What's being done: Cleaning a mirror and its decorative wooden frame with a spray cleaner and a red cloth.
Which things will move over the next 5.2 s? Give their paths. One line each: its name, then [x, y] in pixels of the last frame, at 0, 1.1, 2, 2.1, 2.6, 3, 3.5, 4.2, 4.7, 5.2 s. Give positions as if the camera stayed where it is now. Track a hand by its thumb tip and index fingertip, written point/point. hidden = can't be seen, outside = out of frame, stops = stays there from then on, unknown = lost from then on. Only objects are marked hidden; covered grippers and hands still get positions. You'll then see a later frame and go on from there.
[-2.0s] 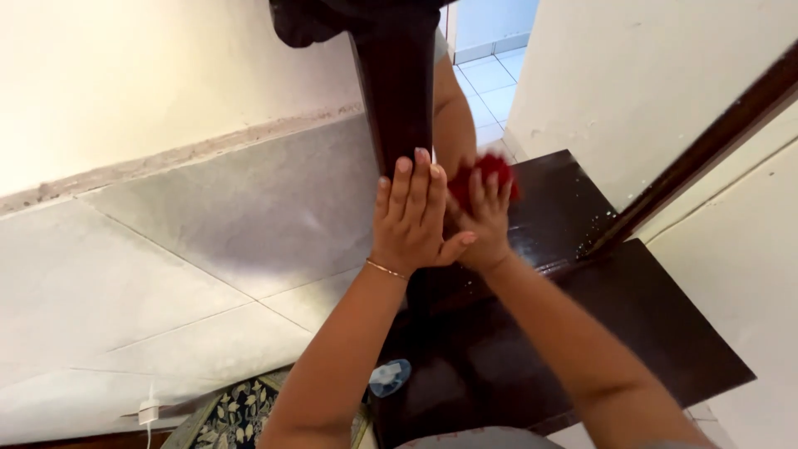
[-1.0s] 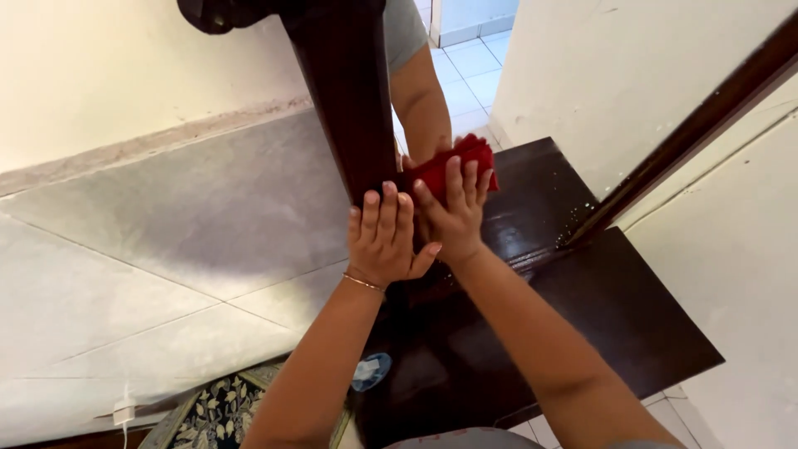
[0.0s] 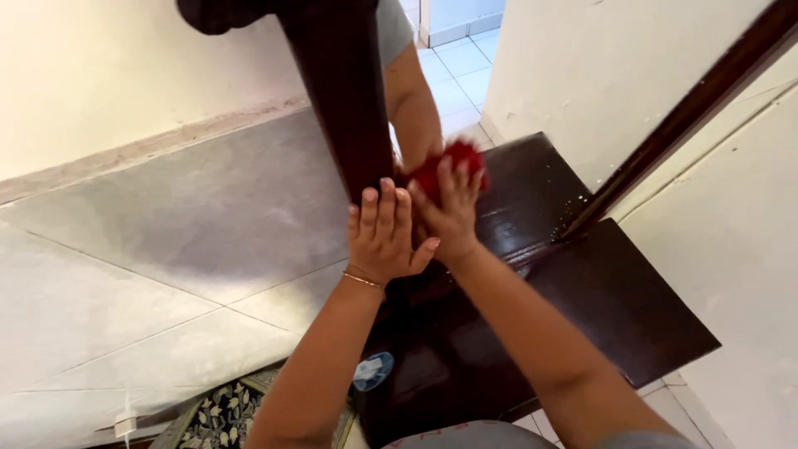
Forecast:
red cloth: [449, 177] [469, 190] [465, 159] [453, 176] [443, 169] [512, 171] [524, 166] [442, 203] [447, 161] [522, 172]
left hand: [432, 237]/[399, 188] [425, 238]/[390, 188] [420, 251]/[395, 203] [419, 249]/[395, 201] [421, 244]/[393, 197] [427, 240]/[399, 197] [426, 237]/[398, 195] [429, 239]/[400, 197] stops
right hand: [414, 201]/[413, 179] [436, 211]/[447, 193] [438, 179]/[448, 151] [421, 204]/[424, 178] [406, 198]/[409, 173] [495, 179]/[520, 151] [505, 173]/[534, 143] [416, 226]/[411, 207] [417, 188]/[418, 165] [507, 182]/[534, 157]

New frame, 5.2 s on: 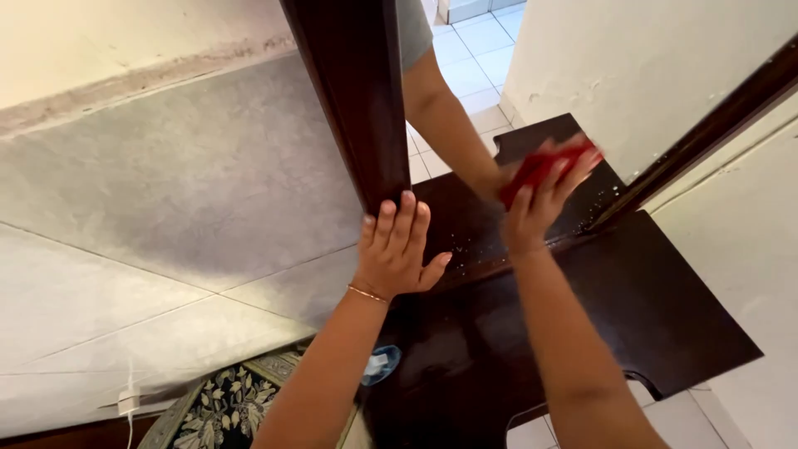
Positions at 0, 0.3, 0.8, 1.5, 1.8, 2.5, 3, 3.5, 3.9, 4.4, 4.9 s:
red cloth: [550, 172] [533, 184] [510, 201] [510, 268] [491, 327] [479, 356] [475, 379] [488, 367] [493, 320] [505, 226] [483, 223]
left hand: [443, 251]/[419, 201] [438, 252]/[418, 208] [439, 255]/[416, 208] [447, 290]/[441, 250] [468, 331]/[452, 302] [455, 349]/[450, 340] [460, 365]/[455, 351] [474, 342]/[475, 337] [467, 302]/[460, 272] [447, 270]/[428, 239] [449, 278]/[428, 238]
right hand: [532, 183]/[566, 155] [518, 189]/[559, 162] [478, 222]/[484, 205] [557, 263]/[548, 238] [540, 316]/[513, 292] [495, 351]/[500, 326] [496, 375]/[508, 339] [492, 378]/[513, 364] [497, 322]/[498, 300] [475, 244]/[497, 216] [454, 263]/[465, 235]

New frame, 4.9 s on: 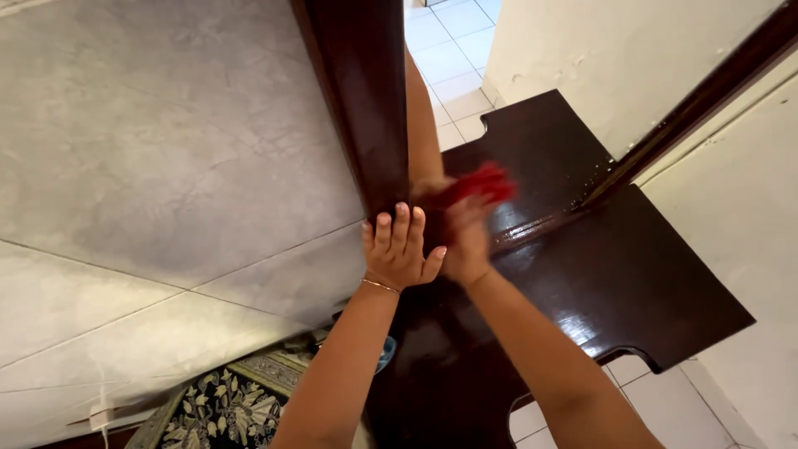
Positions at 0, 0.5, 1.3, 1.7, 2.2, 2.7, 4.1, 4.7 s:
red cloth: [471, 193] [449, 205] [533, 171] [531, 175] [499, 180] [491, 191] [503, 201] [502, 202]
left hand: [439, 247]/[416, 207] [441, 248]/[418, 207] [444, 244]/[423, 207] [444, 244]/[423, 206] [448, 257]/[425, 210] [453, 263]/[428, 212] [426, 253]/[442, 233] [451, 249]/[471, 221]
right hand: [443, 235]/[453, 207] [424, 249]/[415, 229] [544, 179]/[548, 168] [507, 184]/[547, 170] [471, 208]/[488, 176] [461, 211]/[488, 188] [471, 219]/[493, 201] [477, 211]/[516, 193]

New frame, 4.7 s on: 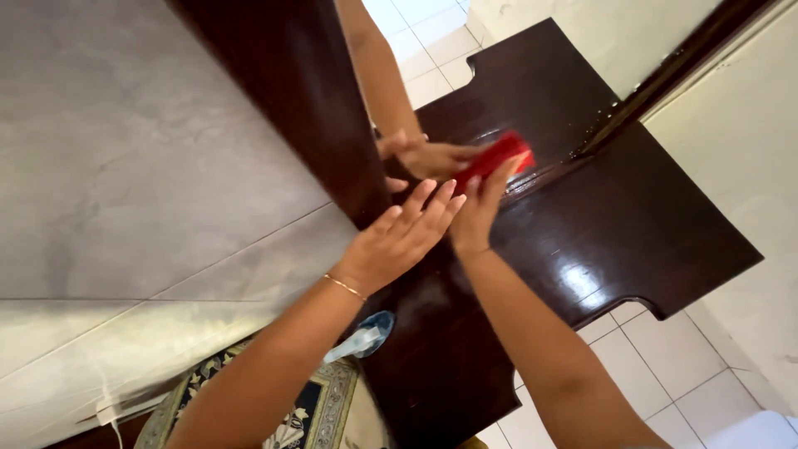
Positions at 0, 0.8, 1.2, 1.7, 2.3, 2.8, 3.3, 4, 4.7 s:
red cloth: [494, 163] [505, 156] [487, 166] [507, 158] [524, 147] [504, 150] [465, 189] [497, 169] [502, 175]
left hand: [436, 223]/[457, 191] [444, 203]/[451, 157] [449, 203]/[453, 158] [450, 198]/[459, 159] [452, 199]/[455, 159] [435, 215]/[450, 186] [442, 231]/[428, 202] [506, 232]/[524, 194] [500, 195]/[533, 170]
right hand: [467, 176]/[510, 153] [496, 164]/[532, 143] [469, 177]/[513, 152] [503, 162]/[529, 143] [518, 152]/[547, 134] [489, 161]/[525, 137] [451, 201]/[479, 175] [493, 198]/[518, 164] [495, 233]/[539, 192]

